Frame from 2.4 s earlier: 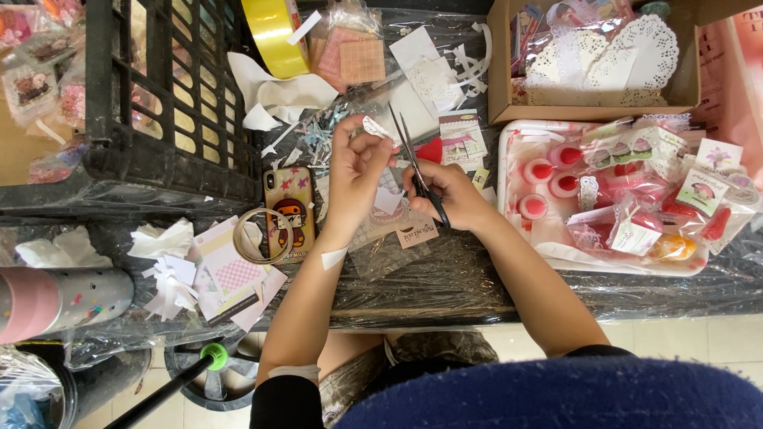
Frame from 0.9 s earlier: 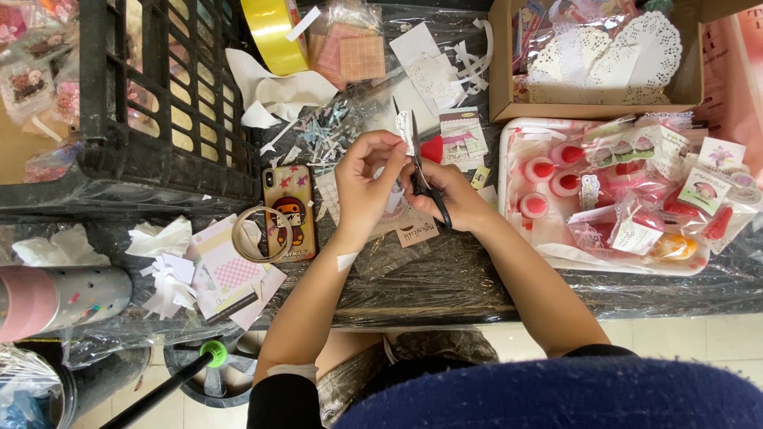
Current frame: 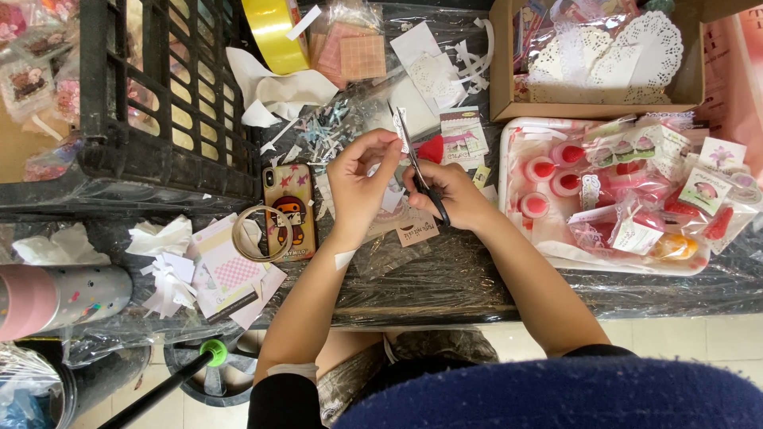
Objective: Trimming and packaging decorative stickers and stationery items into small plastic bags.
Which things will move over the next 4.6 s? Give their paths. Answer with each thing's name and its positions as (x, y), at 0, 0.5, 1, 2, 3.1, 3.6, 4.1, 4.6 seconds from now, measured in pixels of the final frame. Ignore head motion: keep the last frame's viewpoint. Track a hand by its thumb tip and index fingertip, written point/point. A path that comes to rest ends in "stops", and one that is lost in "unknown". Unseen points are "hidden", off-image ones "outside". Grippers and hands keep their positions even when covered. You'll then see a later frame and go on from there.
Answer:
small white lettering sticker: (399, 129) (400, 129) (404, 132) (403, 133) (407, 138) (401, 150) stops
right hand: (405, 202)/(413, 192) (403, 204)/(412, 192) (406, 206)/(413, 190) (403, 201)/(408, 185) (407, 200)/(403, 178) (404, 206)/(409, 194) stops

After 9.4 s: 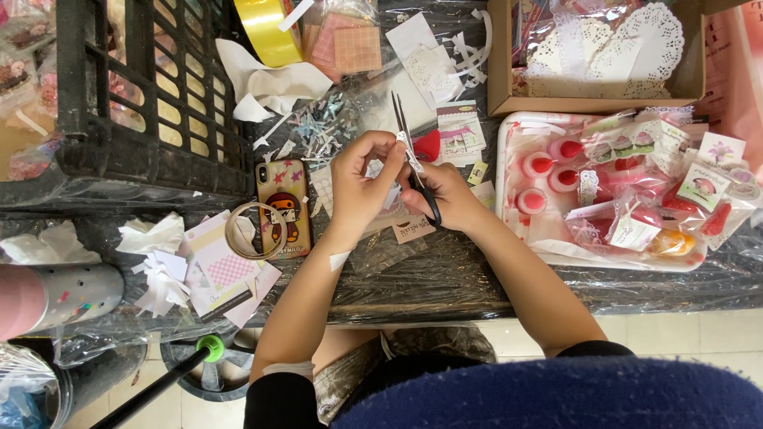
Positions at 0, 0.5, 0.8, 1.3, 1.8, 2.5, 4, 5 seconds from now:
black-handled scissors: (412, 167) (423, 155) (410, 151) (411, 151) (413, 182) (462, 179) stops
small white lettering sticker: (409, 153) (386, 148) (371, 125) (356, 115) (355, 112) (412, 133) (359, 157) (380, 169)
white paper doily piece: hidden (374, 188) (374, 188) (374, 188) (374, 188) (374, 188) (374, 188) (353, 180)
left hand: (403, 147)/(399, 151) (385, 143)/(382, 142) (367, 126)/(368, 118) (346, 118)/(350, 96) (332, 111)/(339, 100) (384, 134)/(394, 121) (354, 161)/(354, 152) (369, 185)/(365, 171)
right hand: (400, 196)/(410, 193) (409, 180)/(410, 177) (389, 180)/(419, 155) (393, 181)/(434, 156) (427, 218)/(445, 174) (428, 141)/(420, 144) (387, 195)/(388, 184) (395, 181)/(394, 170)

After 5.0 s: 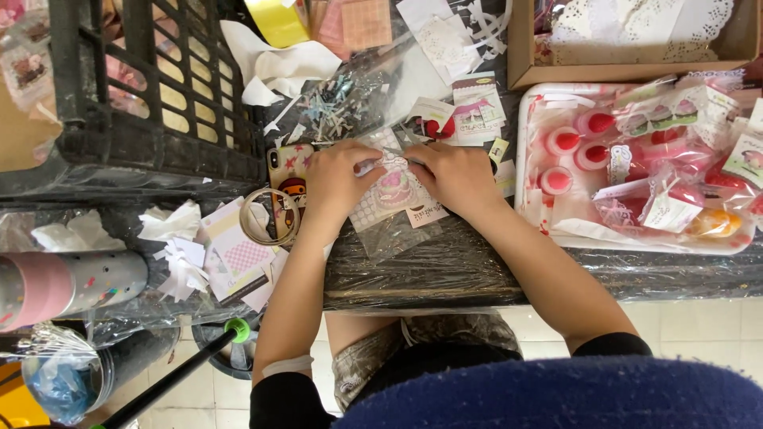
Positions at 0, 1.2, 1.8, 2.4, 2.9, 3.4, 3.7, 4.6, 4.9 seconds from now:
black-handled scissors: (481, 163) (481, 163) (455, 147) (428, 130) (493, 165) stops
small white lettering sticker: (393, 155) (391, 161) (390, 162) (390, 162) (391, 159) (391, 162) (393, 161) (379, 139) (372, 137)
pink cake sticker: (393, 187) (393, 187) (393, 187) (393, 187) (393, 187) (393, 187) (393, 187) (382, 167) (380, 169)
red heart-shaped bottle: (439, 126) (439, 126) (439, 126) (446, 121) (449, 116) (449, 116) (449, 116) (443, 135) (437, 160)
pale pink printed label: (426, 212) (426, 212) (426, 212) (426, 212) (426, 212) (426, 212) (426, 212) (426, 212) (416, 180)
white paper doily piece: (366, 168) hidden hidden hidden hidden hidden hidden (400, 158) (395, 158)
left hand: (383, 172)/(380, 157) (386, 178)/(382, 161) (372, 155)/(367, 133) (363, 148)/(359, 142) (364, 149)/(358, 144) (378, 164)/(364, 135) (377, 161)/(365, 141) (361, 141)/(351, 113) (355, 138)/(348, 113)
right hand: (411, 167)/(409, 155) (413, 165)/(404, 155) (432, 152)/(434, 145) (434, 135)/(440, 129) (412, 164)/(416, 156) (410, 164)/(405, 157) (440, 121)/(451, 108) (442, 146)/(439, 125) (417, 165)/(423, 157)

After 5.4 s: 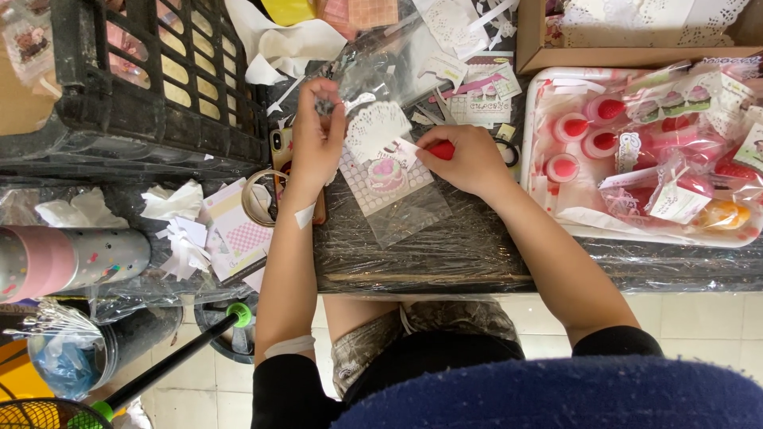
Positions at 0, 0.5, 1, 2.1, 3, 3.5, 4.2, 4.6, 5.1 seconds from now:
small white lettering sticker: (360, 101) (373, 96) (382, 117) (396, 129) (394, 145) hidden hidden hidden hidden
pink cake sticker: (385, 173) (385, 173) (385, 173) (385, 173) (385, 173) (385, 173) (394, 185) (389, 173) (370, 151)
red heart-shaped bottle: (441, 150) (447, 137) (444, 139) (440, 115) (431, 129) (426, 150) (427, 152) (428, 154) hidden
pale pink printed label: (410, 151) (417, 138) (406, 133) stops
white paper doily piece: (377, 129) (382, 132) (398, 157) (374, 176) (374, 176) (374, 176) (377, 153) hidden hidden
left hand: (342, 111)/(333, 88) (355, 118)/(336, 78) (386, 134)/(374, 89) (375, 133)/(373, 130) (390, 165)/(376, 156) (352, 122)/(321, 82) (371, 147)/(367, 134) (382, 175)/(380, 167) (367, 155)/(357, 149)
right hand: (420, 155)/(422, 147) (423, 131)/(427, 118) (416, 144)/(423, 135) (440, 118)/(443, 92) (444, 120)/(438, 106) (420, 150)/(421, 124) (400, 182)/(402, 166) (407, 158)/(411, 151) (400, 171)/(402, 164)

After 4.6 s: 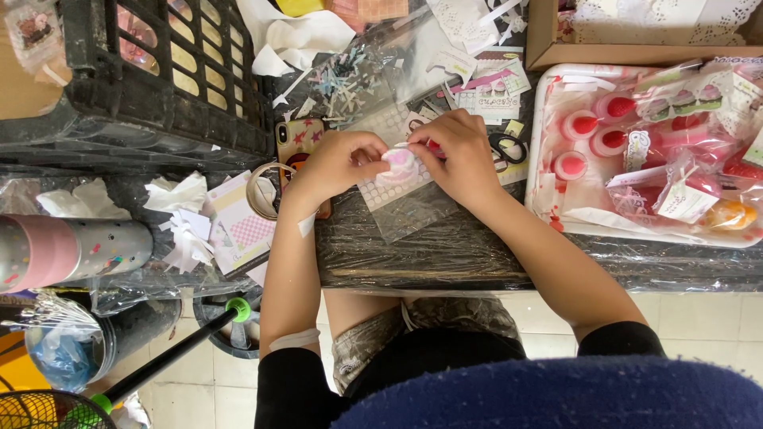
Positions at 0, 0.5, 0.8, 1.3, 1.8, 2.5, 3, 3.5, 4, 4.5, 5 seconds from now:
small white lettering sticker: hidden hidden hidden (402, 147) (411, 168) (422, 196) (427, 181) stops
pink cake sticker: (398, 166) (378, 142) (379, 144) (380, 146) (381, 144) (383, 146) (372, 140) (380, 143) (384, 140) (391, 149) (400, 115)
red heart-shaped bottle: (435, 147) hidden hidden hidden (440, 129) (440, 129) (440, 129) (440, 129) (440, 129) (440, 129) hidden
white paper doily piece: hidden hidden hidden hidden hidden hidden hidden (386, 158) (391, 155) (397, 164) (391, 133)
left hand: (387, 168)/(384, 159) (371, 147)/(361, 140) (372, 152)/(362, 136) (374, 154)/(364, 136) (372, 156)/(372, 144) (373, 159)/(374, 146) (386, 164)/(378, 129) (384, 144)/(380, 128) (389, 143)/(384, 125) (397, 152)/(398, 135) (410, 147)/(398, 122)
right hand: (412, 151)/(417, 143) (405, 164)/(408, 157) (407, 161)/(410, 154) (411, 151)/(416, 141) (403, 160)/(406, 154) (434, 200)/(433, 193) (458, 161)/(462, 149) (412, 150)/(410, 143) (418, 149)/(418, 141) (421, 164)/(416, 139) (432, 139)/(441, 123)

